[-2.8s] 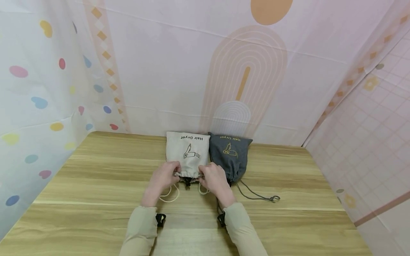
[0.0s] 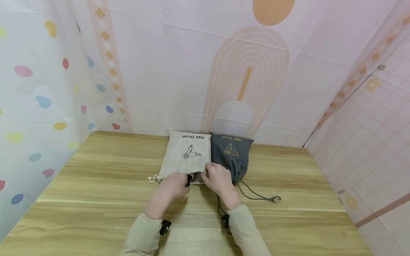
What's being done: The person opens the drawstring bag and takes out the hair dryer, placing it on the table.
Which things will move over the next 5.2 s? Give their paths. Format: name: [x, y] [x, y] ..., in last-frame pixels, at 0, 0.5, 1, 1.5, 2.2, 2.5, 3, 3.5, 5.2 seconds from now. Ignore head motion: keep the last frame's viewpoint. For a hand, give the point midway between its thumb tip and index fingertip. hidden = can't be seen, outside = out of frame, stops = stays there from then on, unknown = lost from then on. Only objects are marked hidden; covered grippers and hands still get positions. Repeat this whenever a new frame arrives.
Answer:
beige drawstring bag: [189, 154] [189, 153] [189, 153] [187, 154] [182, 162] [179, 165] [180, 166] [179, 167] [177, 176]
left hand: [176, 186] [182, 172] [181, 172] [175, 174] [162, 178] [157, 176] [153, 178] [148, 177] unknown
right hand: [196, 173] [195, 173] [196, 169] [195, 166] [185, 174] [197, 161] [200, 161] [202, 166] [195, 165]

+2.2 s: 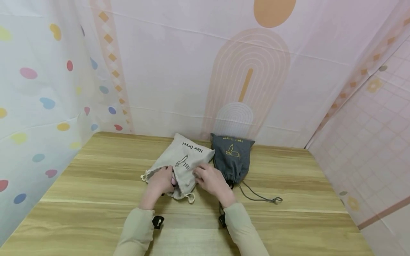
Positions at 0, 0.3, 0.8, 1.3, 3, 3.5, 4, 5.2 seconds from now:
beige drawstring bag: [183, 163] [181, 166] [181, 166] [180, 168] [178, 177] [178, 183] [178, 184] [176, 180]
left hand: [163, 179] [159, 177] [155, 178] [149, 177] unknown
right hand: [186, 174] [198, 161] [201, 162] [203, 167] [196, 165] [192, 162] [196, 162] [192, 185]

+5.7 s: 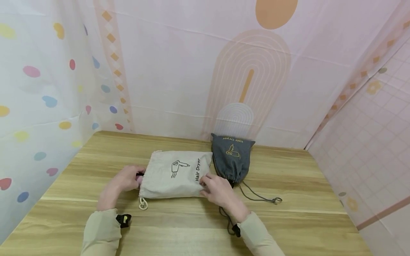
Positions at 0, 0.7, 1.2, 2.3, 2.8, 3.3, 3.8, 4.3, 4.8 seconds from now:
left hand: [134, 179] [134, 181] [129, 181] [135, 181] [134, 181] [125, 181] [128, 179] [127, 181] [126, 182]
right hand: [191, 188] [201, 185] [202, 186] [190, 168] [190, 173] [192, 173] [189, 177] [191, 188] [191, 189]

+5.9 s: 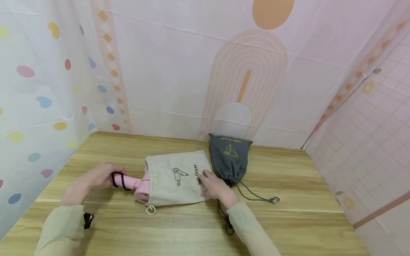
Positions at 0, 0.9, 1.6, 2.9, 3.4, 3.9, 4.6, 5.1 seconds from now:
beige drawstring bag: [178, 178] [179, 172] [181, 168] [185, 165] [185, 165] [184, 167] [180, 170] [180, 170]
pink hair dryer: [136, 183] [139, 185] [141, 186] [131, 193] [135, 175] [141, 159] [134, 152] [134, 153]
left hand: [113, 180] [112, 181] [114, 181] [100, 186] [106, 177] [114, 170] [116, 165] [119, 165]
right hand: [190, 184] [185, 185] [181, 180] [189, 172] [189, 172] [178, 179] stops

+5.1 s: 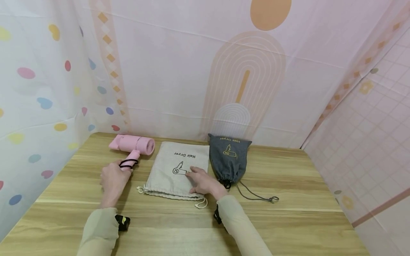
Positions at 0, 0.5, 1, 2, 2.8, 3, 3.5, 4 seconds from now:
left hand: [119, 165] [120, 168] [119, 166] [162, 181] [161, 181] [161, 181] [184, 179] [212, 176]

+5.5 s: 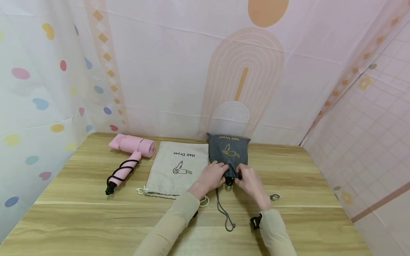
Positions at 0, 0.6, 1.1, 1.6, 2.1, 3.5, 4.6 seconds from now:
right hand: [227, 175] [232, 175] [229, 178] [234, 175] [245, 174] [254, 176] [231, 178]

